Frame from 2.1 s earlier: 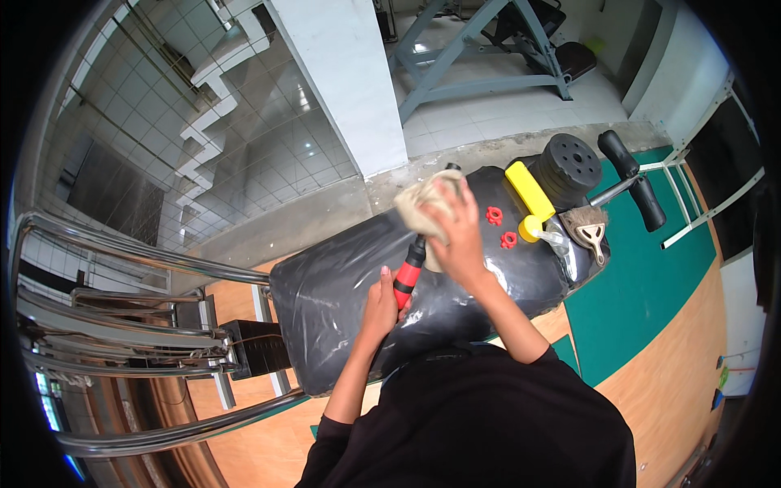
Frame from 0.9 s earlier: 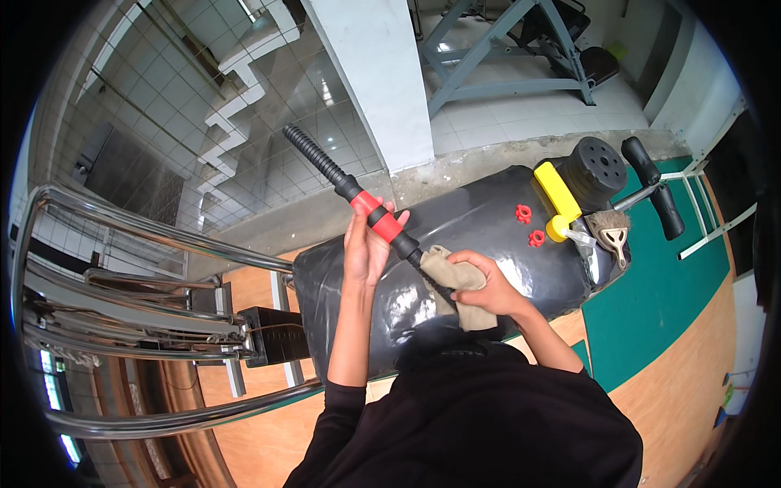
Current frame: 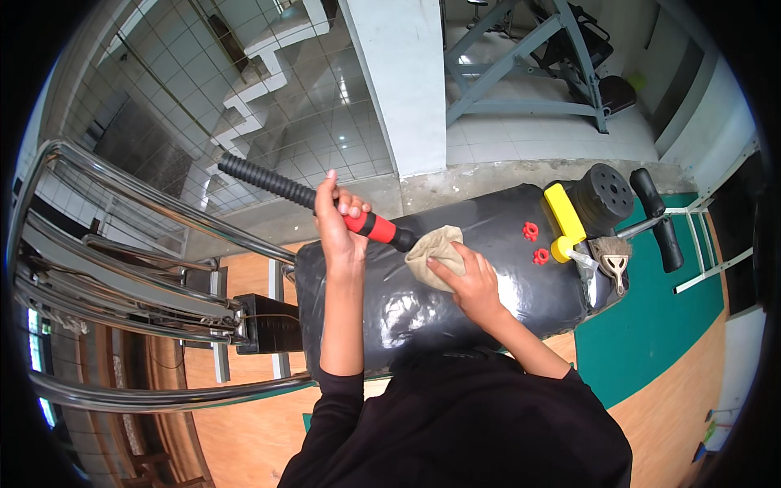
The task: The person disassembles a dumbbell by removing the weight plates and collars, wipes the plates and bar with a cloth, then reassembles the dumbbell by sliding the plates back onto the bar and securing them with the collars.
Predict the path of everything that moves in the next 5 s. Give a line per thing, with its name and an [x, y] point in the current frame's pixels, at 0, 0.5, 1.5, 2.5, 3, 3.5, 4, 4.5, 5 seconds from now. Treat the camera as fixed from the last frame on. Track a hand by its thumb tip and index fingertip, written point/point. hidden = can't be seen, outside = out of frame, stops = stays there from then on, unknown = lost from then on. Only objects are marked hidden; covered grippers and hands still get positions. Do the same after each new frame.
black dumbbell bar with red grip: [366, 224] [391, 228] [395, 243] [349, 226] [358, 232] [403, 211] [417, 249] [416, 264] [410, 258]
beige cloth: [434, 255] [431, 290] [450, 321] [440, 289] [486, 238] [422, 245] [457, 283] [469, 260] [438, 272]
left hand: [325, 171]/[330, 193] [367, 173]/[367, 192] [358, 205]/[396, 212] [323, 197]/[344, 214] [323, 217]/[358, 205] [397, 231]/[422, 229] [382, 217]/[415, 218] [360, 212]/[377, 237] [370, 216]/[388, 235]
right hand: [457, 273]/[431, 256] [443, 256]/[424, 261] [460, 331]/[427, 304] [445, 304]/[421, 287] [490, 228]/[485, 205] [429, 276]/[417, 244] [442, 311]/[447, 264] [458, 259]/[453, 241] [457, 293]/[428, 276]

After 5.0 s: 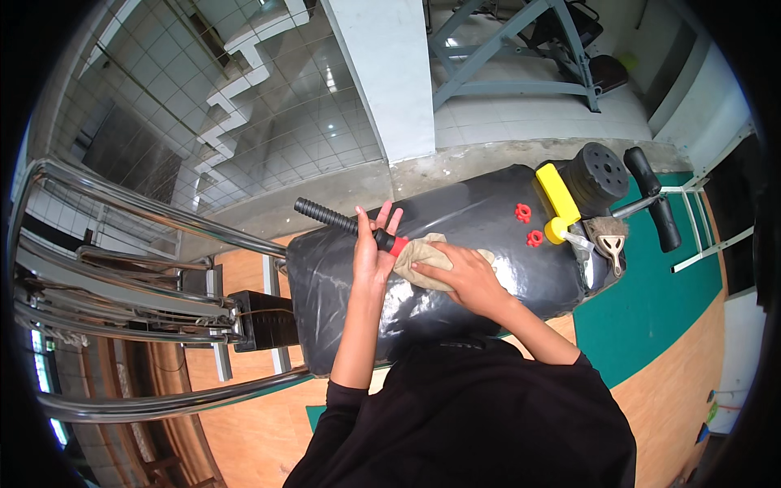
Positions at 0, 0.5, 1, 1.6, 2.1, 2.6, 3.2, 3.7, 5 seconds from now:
black dumbbell bar with red grip: [398, 246] [423, 270] [406, 265] [374, 314] [396, 332] [413, 297] [402, 304] [407, 301] [411, 275]
beige cloth: [426, 260] [463, 283] [428, 257] [493, 250] [500, 258] [500, 258] [496, 266] [525, 267] [530, 273]
left hand: [355, 206]/[373, 224] [360, 206]/[377, 230] [364, 215]/[375, 242] [319, 273]/[330, 294] [336, 300]/[350, 313] [437, 311]/[438, 286] [419, 315]/[424, 297] [425, 313]/[430, 295] [436, 272]/[427, 264]
right hand: [448, 280]/[416, 264] [461, 306]/[440, 262] [437, 291]/[419, 256] [479, 275]/[484, 240] [443, 342]/[452, 331] [448, 300]/[459, 288] [499, 284]/[486, 269] [524, 290]/[516, 274] [592, 210]/[597, 171]

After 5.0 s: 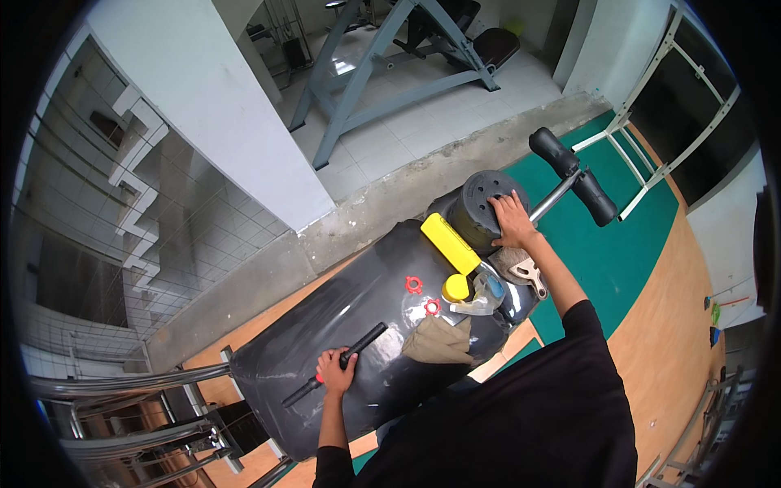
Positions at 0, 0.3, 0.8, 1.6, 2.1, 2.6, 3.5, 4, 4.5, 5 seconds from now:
black dumbbell bar with red grip: [334, 367] [334, 365] [327, 373] [327, 386] [330, 379] [317, 383] [325, 387] [327, 379] [326, 376] [323, 383]
black weight plate: [493, 198] [491, 200] [422, 301] [341, 371] [340, 382] [341, 373] [344, 376] [347, 369] [350, 366] [338, 377]
black weight plate: hidden [479, 226] [479, 226] [479, 226] [479, 226] [479, 226] [491, 212] [455, 264] [373, 364] [344, 382]
left hand: [355, 357]/[345, 351] [357, 357]/[342, 348] [344, 375]/[334, 359] [350, 382]/[338, 369] [348, 381]/[337, 370] [327, 384]/[326, 375] [329, 395]/[323, 387] [340, 381]/[332, 372] [347, 378]/[337, 366] [339, 380]/[334, 372]
right hand: [496, 241]/[491, 198] [504, 223]/[510, 194] [435, 305]/[445, 266] [340, 388]/[362, 362] [354, 417]/[363, 375] [409, 333]/[413, 314] [494, 244]/[496, 205] [481, 256]/[483, 232] [390, 350]/[409, 331] [381, 369]/[371, 353]

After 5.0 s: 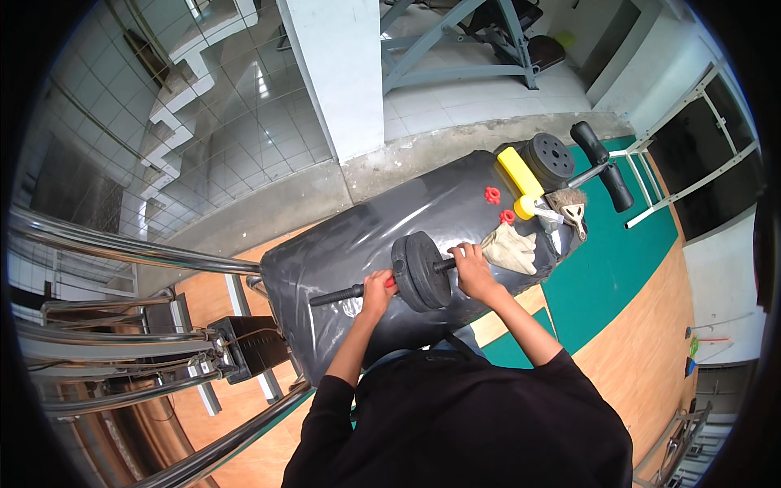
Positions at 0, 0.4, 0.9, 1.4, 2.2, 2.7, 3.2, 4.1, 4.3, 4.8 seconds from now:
black dumbbell bar with red grip: [383, 284] [418, 275] [424, 261] [428, 261] [446, 253] [445, 226] [443, 232] stops
black weight plate: [408, 273] [449, 268] [449, 263] [444, 250] [453, 248] [455, 231] [454, 234] stops
black weight plate: [427, 270] [473, 265] [477, 261] [473, 242] [478, 235] [482, 220] [479, 221] [478, 231] stops
left hand: [398, 285]/[394, 276] [447, 280]/[441, 263] [403, 272]/[395, 246] [401, 281]/[382, 268] [409, 279]/[404, 260] [405, 236]/[412, 222] [420, 253]/[418, 227] [486, 249]/[483, 236] [481, 247]/[475, 235] [523, 213]/[518, 197]
right hand: [456, 268]/[449, 250] [465, 267]/[467, 265] [456, 266]/[454, 258] [459, 237]/[453, 224] [472, 250]/[476, 234] [472, 230]/[477, 219] [469, 234]/[477, 220] [536, 188]/[541, 156] [539, 187]/[541, 156] [563, 141]/[558, 137]

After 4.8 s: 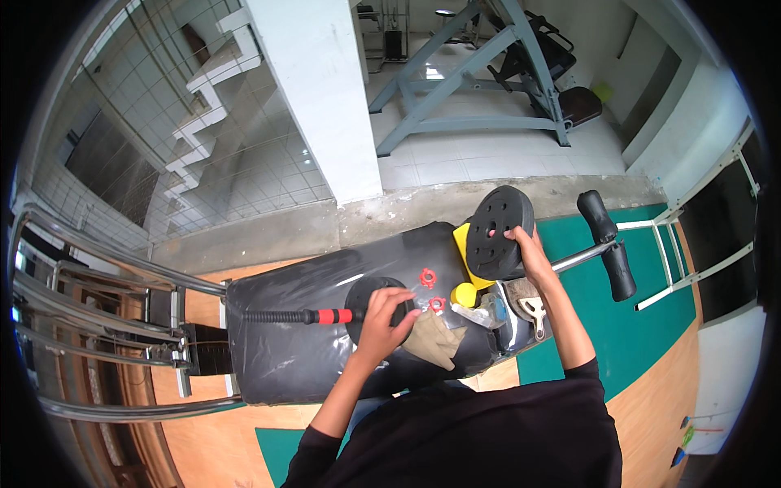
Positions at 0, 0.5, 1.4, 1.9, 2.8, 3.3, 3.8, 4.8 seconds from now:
black dumbbell bar with red grip: [334, 316] [334, 316] [342, 308] [336, 315] [316, 318] [299, 322] stops
black weight plate: [365, 307] [365, 307] [380, 308] [378, 308] [360, 312] [328, 323] stops
black weight plate: [395, 303] [395, 303] [406, 302] [403, 303] [377, 312] [343, 323] stops
black weight plate: [500, 233] [244, 306] [249, 308] [296, 319] [281, 313] [272, 320] stops
black weight plate: hidden [513, 241] [513, 241] [513, 241] [513, 241] [513, 241] [513, 241] [532, 235]
left hand: [418, 313]/[412, 296] [253, 339]/[229, 324] [260, 330]/[240, 316] [307, 336]/[287, 320] [277, 327]/[267, 325] [257, 316]/[252, 313] [313, 291]/[307, 283] [340, 290]/[334, 285]
right hand: [509, 228]/[512, 221] [321, 362]/[301, 299] [331, 322]/[332, 302] [330, 325]/[334, 308] [319, 330]/[316, 308] [281, 345]/[278, 326] [424, 306]/[432, 294] [533, 233]/[548, 228]

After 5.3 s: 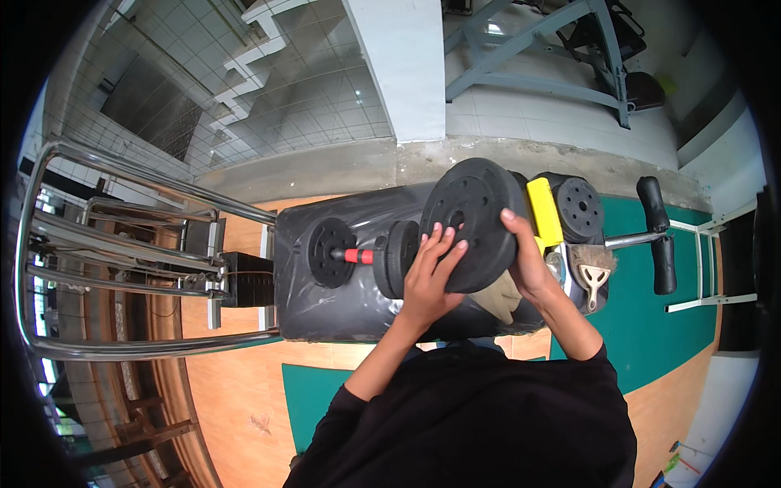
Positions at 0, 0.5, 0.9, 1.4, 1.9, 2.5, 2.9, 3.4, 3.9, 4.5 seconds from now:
black dumbbell bar with red grip: [359, 256] [366, 256] [371, 255] [363, 257] [379, 256] [375, 257] [370, 256] [362, 253] stops
black weight plate: [388, 260] [401, 259] [409, 258] [397, 262] [417, 263] [409, 263] [403, 261] [389, 253] stops
black weight plate: [405, 259] [422, 258] [431, 259] [423, 265] [439, 267] [431, 267] [427, 265] [414, 272] stops
black weight plate: [473, 224] [265, 291] [290, 247] [312, 245] [323, 241] [321, 240] [320, 243] [313, 241] stops
left hand: [463, 273]/[461, 242] [257, 295]/[258, 293] [290, 242]/[288, 244] [322, 242]/[317, 235] [329, 248]/[324, 241] [321, 246]/[323, 246] [315, 245]/[316, 243] [361, 230]/[358, 223] [451, 221]/[449, 216] [438, 215]/[436, 211]
right hand: [503, 210]/[481, 204] [316, 279]/[315, 249] [321, 262]/[321, 237] [326, 259]/[332, 234] [453, 273]/[454, 266] [446, 265]/[447, 262] [447, 272]/[453, 256] [486, 271]/[496, 282] [564, 244]/[578, 217] [586, 227]/[600, 216]

